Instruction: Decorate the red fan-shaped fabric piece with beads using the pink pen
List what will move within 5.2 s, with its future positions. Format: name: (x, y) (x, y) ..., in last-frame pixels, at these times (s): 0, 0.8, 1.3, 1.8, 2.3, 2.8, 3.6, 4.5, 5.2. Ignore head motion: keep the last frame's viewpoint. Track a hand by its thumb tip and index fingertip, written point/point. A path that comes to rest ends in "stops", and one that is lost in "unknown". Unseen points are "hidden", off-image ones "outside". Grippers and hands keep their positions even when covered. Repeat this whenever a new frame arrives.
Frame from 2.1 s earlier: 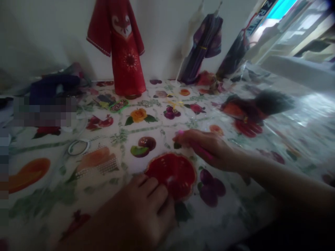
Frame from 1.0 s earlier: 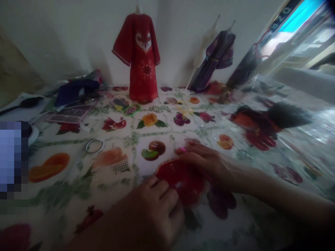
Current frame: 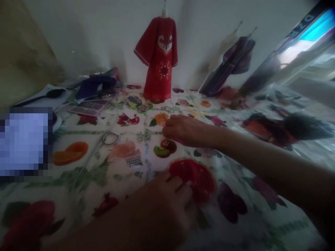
pink pen: hidden hidden hidden hidden hidden (172, 131) (223, 154) (265, 153) (259, 164)
left hand: (191, 212)/(185, 210) (192, 214)/(185, 210) (191, 213)/(185, 209) (190, 210)/(184, 212) (192, 213)/(185, 211) (191, 214)/(185, 210) (189, 203)/(186, 197) (185, 194)/(186, 191) (191, 194)/(187, 190)
right hand: (168, 135)/(171, 138) (167, 139)/(173, 142) (164, 141)/(170, 145) (156, 144)/(160, 147) (166, 140)/(170, 144) (172, 141)/(176, 145) (211, 158)/(205, 158) (240, 151)/(222, 141) (234, 162)/(232, 170)

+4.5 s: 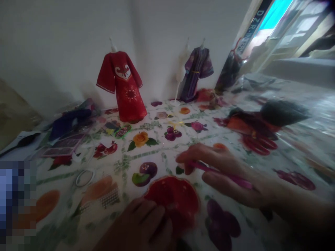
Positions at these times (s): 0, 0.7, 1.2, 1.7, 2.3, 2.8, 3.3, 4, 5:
pink pen: (220, 175) (220, 186) (290, 194) (295, 150) (277, 155) (230, 182) (220, 194) (209, 209) (205, 210)
left hand: (167, 230)/(170, 222) (169, 231)/(169, 223) (168, 232)/(173, 218) (171, 243)/(177, 223) (166, 244)/(169, 230) outside/(176, 239) outside/(176, 236) outside/(176, 250) outside/(179, 247)
right hand: (199, 176)/(181, 167) (194, 190)/(198, 197) (231, 201)/(225, 207) (244, 142)/(238, 154) (235, 155)/(232, 162) (214, 186)/(209, 192) unknown

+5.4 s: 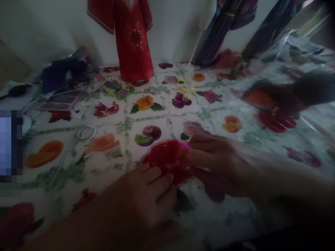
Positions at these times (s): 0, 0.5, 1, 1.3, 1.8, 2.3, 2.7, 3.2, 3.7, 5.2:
pink pen: (205, 164) (203, 153) (208, 164) (220, 140) (195, 108) (161, 113) (172, 126) (175, 162) (188, 154) (157, 118)
left hand: (185, 222)/(176, 195) (186, 224)/(177, 194) (183, 225)/(176, 194) (188, 235)/(178, 198) (189, 241)/(177, 200) (187, 230)/(178, 196) (185, 233)/(176, 202) (187, 236)/(180, 203) (187, 234)/(177, 204) (182, 221)/(169, 204)
right hand: (192, 171)/(191, 172) (192, 161)/(196, 164) (197, 175)/(203, 178) (203, 143)/(185, 130) (176, 121)/(173, 123) (150, 121)/(155, 125) (157, 143)/(160, 145) (167, 172)/(167, 173) (171, 166)/(173, 172) (146, 127)/(147, 129)

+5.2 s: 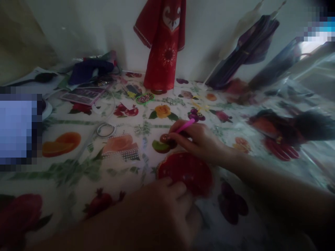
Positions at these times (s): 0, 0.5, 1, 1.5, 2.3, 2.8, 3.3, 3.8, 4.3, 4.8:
left hand: (201, 238)/(186, 218) (205, 248)/(187, 218) (202, 243)/(185, 221) (203, 246)/(184, 224) (203, 243)/(185, 223) (204, 246)/(185, 222) (206, 244)/(186, 222) (204, 247)/(185, 224) (201, 243)/(185, 222) (205, 246)/(189, 214)

